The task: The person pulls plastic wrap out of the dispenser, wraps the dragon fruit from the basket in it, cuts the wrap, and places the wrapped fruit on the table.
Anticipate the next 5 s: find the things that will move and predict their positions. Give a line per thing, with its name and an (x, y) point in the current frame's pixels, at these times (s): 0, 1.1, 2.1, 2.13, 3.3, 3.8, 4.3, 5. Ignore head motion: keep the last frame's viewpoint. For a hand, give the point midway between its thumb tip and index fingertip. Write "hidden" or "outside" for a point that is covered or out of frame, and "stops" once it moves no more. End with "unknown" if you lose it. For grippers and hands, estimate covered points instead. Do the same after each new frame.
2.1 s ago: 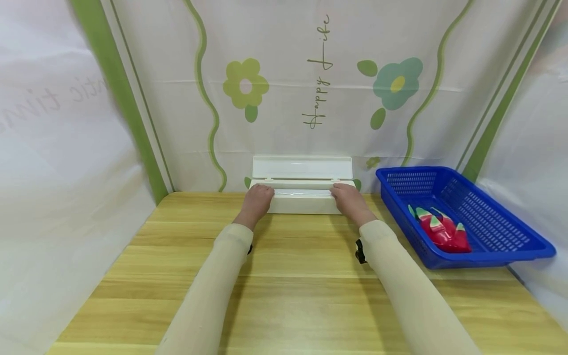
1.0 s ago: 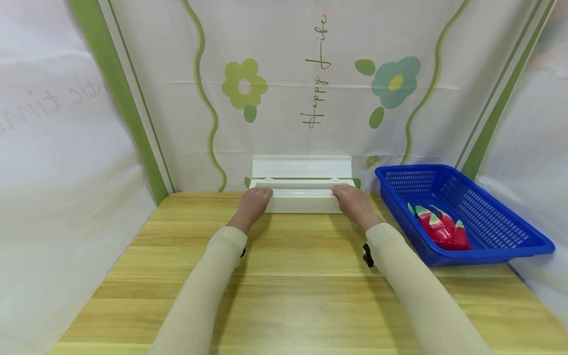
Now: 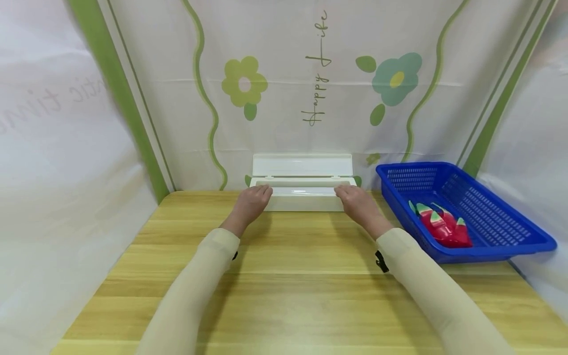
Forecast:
clear plastic wrap sheet: (304, 192) (305, 194) (305, 197) (305, 197) (307, 202) (308, 205) (308, 209) (308, 213)
left hand: (264, 192) (263, 195) (263, 201) (263, 201) (259, 209) (257, 214) (255, 219) (253, 229)
right hand: (339, 193) (344, 198) (348, 204) (349, 204) (359, 213) (363, 219) (370, 226) (373, 234)

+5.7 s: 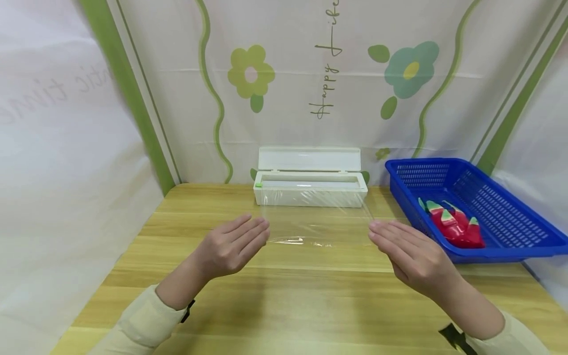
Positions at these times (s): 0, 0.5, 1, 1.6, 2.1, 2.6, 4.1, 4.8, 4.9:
clear plastic wrap sheet: (316, 217) (316, 223) (315, 228) (312, 232) (311, 236) (311, 238) stops
left hand: (264, 235) (265, 245) (266, 250) (267, 261) (268, 269) (267, 276) (272, 282) (273, 269) (273, 270)
right hand: (379, 244) (377, 254) (375, 262) (366, 272) (364, 281) (361, 287) (353, 298) (351, 288) (351, 284)

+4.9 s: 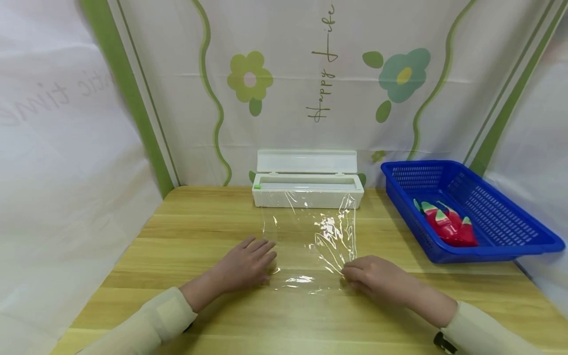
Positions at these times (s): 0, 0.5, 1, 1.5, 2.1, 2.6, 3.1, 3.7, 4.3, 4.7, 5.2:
right hand: (348, 283) (350, 270) (366, 251) (388, 225) (436, 196) (462, 192) (454, 207) (447, 217) (446, 227) stops

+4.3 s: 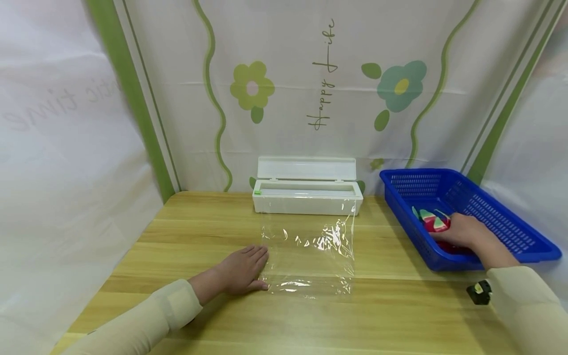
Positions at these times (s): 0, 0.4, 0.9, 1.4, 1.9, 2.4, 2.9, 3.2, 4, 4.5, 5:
red and green dragon fruit: (446, 231) (446, 230) (446, 230) (447, 221) (445, 208) (442, 198) (438, 189) (429, 185) (405, 181) (381, 185) (360, 191)
right hand: (444, 233) (444, 233) (445, 232) (448, 222) (445, 211) (445, 202) (440, 197) (435, 193) (412, 192) (388, 195) (365, 199)

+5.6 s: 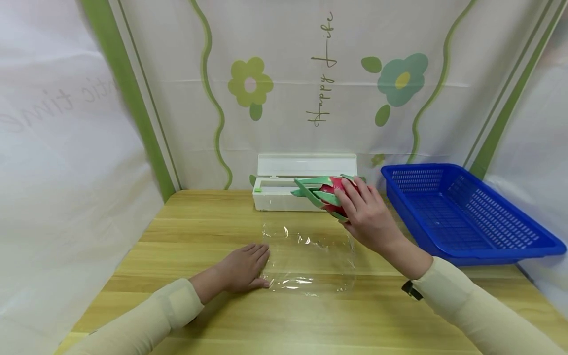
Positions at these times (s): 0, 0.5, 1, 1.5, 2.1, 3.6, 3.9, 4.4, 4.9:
red and green dragon fruit: (335, 196) (316, 209) (307, 215) (305, 217) (307, 220) stops
right hand: (339, 206) (321, 217) (311, 221) (305, 221) (303, 223) (301, 238) stops

